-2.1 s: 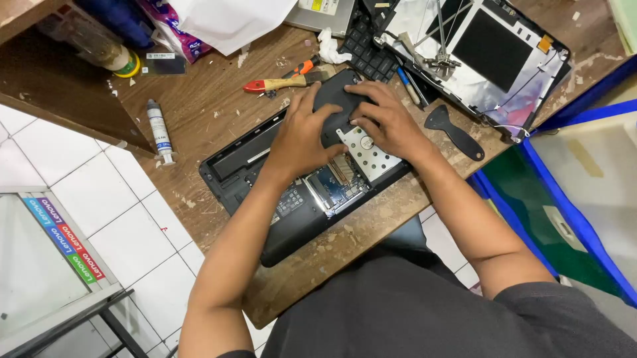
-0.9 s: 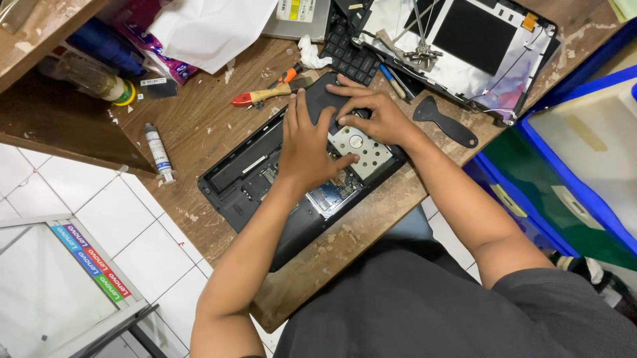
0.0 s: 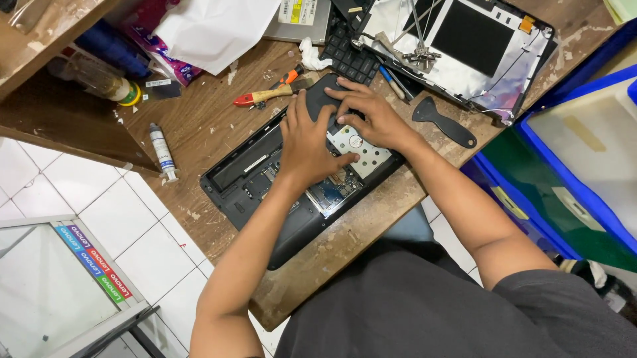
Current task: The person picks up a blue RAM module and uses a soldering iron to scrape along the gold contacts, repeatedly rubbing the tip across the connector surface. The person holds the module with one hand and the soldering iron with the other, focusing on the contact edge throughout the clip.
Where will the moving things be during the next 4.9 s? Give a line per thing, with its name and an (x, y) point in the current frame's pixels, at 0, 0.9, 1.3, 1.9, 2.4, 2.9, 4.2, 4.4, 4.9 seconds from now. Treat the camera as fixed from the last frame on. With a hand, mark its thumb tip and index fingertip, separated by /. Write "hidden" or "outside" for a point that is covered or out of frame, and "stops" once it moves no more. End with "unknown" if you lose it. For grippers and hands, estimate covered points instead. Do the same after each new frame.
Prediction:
orange and black screwdriver: (290, 77) (290, 77) (290, 77) (290, 77) (290, 77) (290, 77) (287, 55) (284, 68) (291, 84)
left hand: (358, 160)/(333, 111) (360, 156)/(332, 109) (359, 156)/(332, 110) (359, 156)/(331, 109) (337, 125)/(328, 109) (343, 125)/(338, 124) (270, 99)/(241, 70) (268, 96)/(243, 69) (266, 95)/(262, 85)
right hand: (336, 118)/(337, 120) (336, 118)/(338, 120) (336, 118)/(335, 119) (335, 117)/(336, 118) (335, 121)/(335, 120) (325, 90)/(326, 87) (314, 49)/(303, 40) (313, 55)/(302, 52) (298, 86)/(289, 77)

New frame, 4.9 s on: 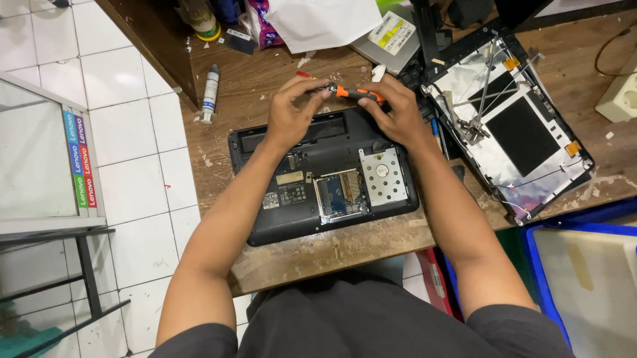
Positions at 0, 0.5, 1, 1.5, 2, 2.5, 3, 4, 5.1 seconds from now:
orange and black screwdriver: (354, 93) (357, 97) (360, 99) (358, 100) (354, 102) (353, 101) (336, 107) (282, 112) (292, 117)
long black plastic laptop trim: (427, 35) (427, 35) (427, 35) (427, 35) (427, 35) (427, 35) (427, 35) (427, 35) (454, 62)
left hand: (328, 92)/(329, 81) (332, 95)/(334, 90) (333, 99)/(335, 96) (331, 92)/(332, 94) (326, 89)/(329, 92) (326, 89)/(327, 91) (329, 92)/(322, 83) (293, 76)/(285, 67) (309, 90)/(301, 75)
right hand: (359, 99)/(356, 87) (362, 101)/(365, 91) (363, 101)/(368, 92) (359, 104)/(366, 97) (355, 108)/(363, 102) (352, 108)/(361, 102) (340, 124)/(346, 107) (354, 108)/(359, 98) (436, 84)/(443, 65)

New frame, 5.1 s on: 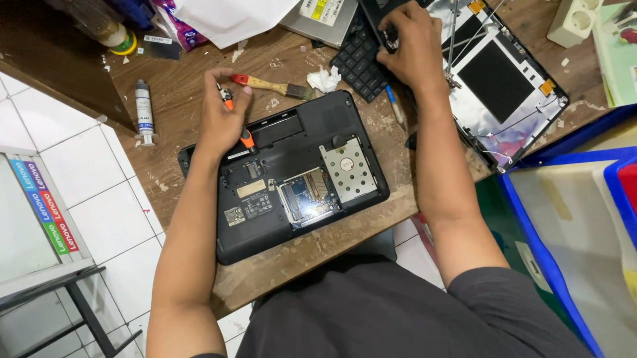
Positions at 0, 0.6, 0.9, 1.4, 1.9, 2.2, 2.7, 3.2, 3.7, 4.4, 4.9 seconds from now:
blue RAM module: hidden hidden hidden hidden hidden (358, 23) (271, 66) (252, 89) (287, 90) (252, 79) (257, 73)
orange and black screwdriver: (237, 121) (239, 119) (239, 120) (240, 116) (243, 117) (244, 119) (246, 114) (240, 112) (204, 113) stops
long black plastic laptop trim: (383, 28) (448, 78) (435, 61) hidden hidden hidden outside stops
left hand: (246, 89)/(234, 74) (249, 88)/(236, 74) (250, 89)/(237, 75) (247, 91)/(236, 70) (252, 92)/(236, 67) (254, 91)/(238, 67) (256, 104)/(245, 81) (240, 92)/(228, 79) (248, 134)/(218, 38) (229, 107)/(192, 54) (222, 117)/(179, 71)
right hand: (381, 50)/(382, 29) (392, 26)/(381, 14) (360, 21)/(365, 14) (364, 25)/(368, 4) (367, 33)/(361, 19) (359, 40)/(351, 19) (283, 68)/(262, 20) (289, 88)/(294, 50) (321, 85)/(334, 59) (302, 106)/(327, 65) (310, 96)/(363, 34)

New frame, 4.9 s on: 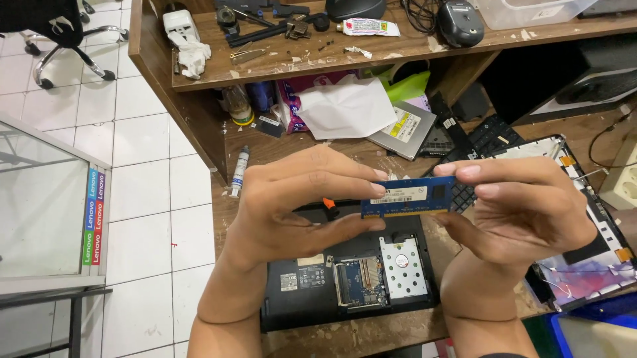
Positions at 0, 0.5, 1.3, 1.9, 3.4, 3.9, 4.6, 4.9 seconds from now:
blue RAM module: (407, 197) (404, 190) (388, 163) (393, 162) (372, 151) (359, 145) (358, 150) (364, 161)
wooden brush with red handle tip: (342, 178) (342, 178) (342, 178) (342, 178) (342, 178) (346, 176) (386, 116) (517, 120)
left hand: (385, 225)/(378, 193) (383, 219)/(379, 184) (365, 182)/(363, 156) (369, 186)/(363, 153) (365, 166)/(370, 125) (343, 164)/(349, 122) (347, 169)/(350, 127) (359, 176)/(364, 135)
right hand: (427, 215)/(487, 190) (431, 207)/(467, 179) (414, 182)/(429, 159) (419, 183)/(428, 161) (397, 152)/(397, 142) (360, 189)/(370, 188) (379, 160)/(376, 152) (454, 151)/(459, 133)

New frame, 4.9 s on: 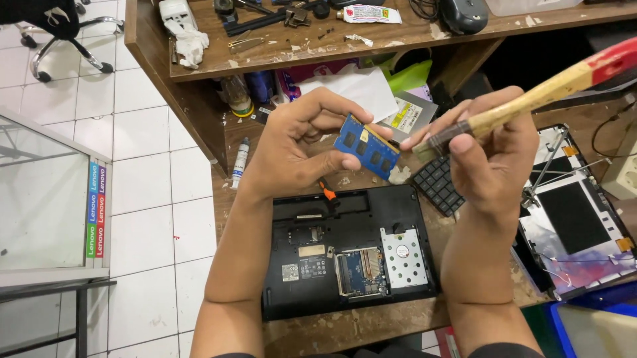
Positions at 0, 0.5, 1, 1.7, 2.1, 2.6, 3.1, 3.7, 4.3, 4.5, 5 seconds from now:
blue RAM module: (366, 148) (368, 153) (367, 138) (366, 147) (357, 149) (359, 142) (345, 127) (342, 118) stops
wooden brush with red handle tip: (523, 104) (528, 121) (518, 125) (510, 157) (503, 162) (465, 121) (450, 123) (447, 133) (442, 138) stops
left hand: (361, 163)/(366, 122) (364, 171)/(370, 124) (362, 148)/(379, 107) (364, 121)/(401, 124) (321, 115)/(397, 137) (311, 112)/(400, 128) (273, 97)/(368, 72) (277, 92)/(364, 74) (274, 89)/(358, 77) stops
right hand: (457, 137)/(463, 119) (440, 151)/(456, 135) (426, 147)/(452, 132) (431, 153)/(449, 134) (411, 156)/(429, 138) (394, 151)/(396, 133) (377, 139)/(387, 126) (391, 120)/(405, 107) (387, 122)/(398, 120) (380, 125)/(391, 122) (385, 122)/(394, 118)

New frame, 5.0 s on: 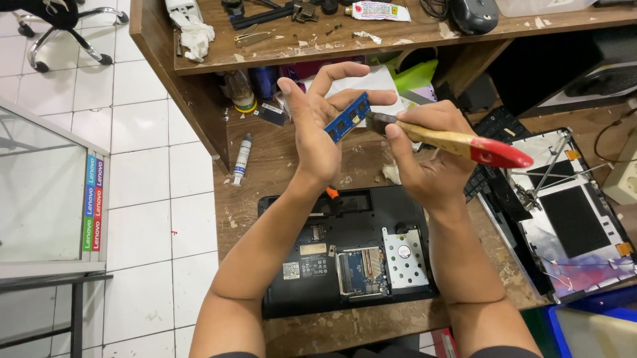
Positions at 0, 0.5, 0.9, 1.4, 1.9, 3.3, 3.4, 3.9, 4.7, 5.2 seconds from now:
wooden brush with red handle tip: (448, 141) (451, 145) (449, 142) (444, 149) (441, 159) (449, 153) stops
right hand: (393, 123)/(403, 120) (393, 124)/(403, 119) (392, 129)/(400, 125) (387, 132)/(394, 127) (383, 139)/(394, 131) (393, 128)/(404, 122) (391, 128)/(400, 126) (392, 126)/(402, 124) (390, 129)/(401, 125) (388, 130)/(399, 124)

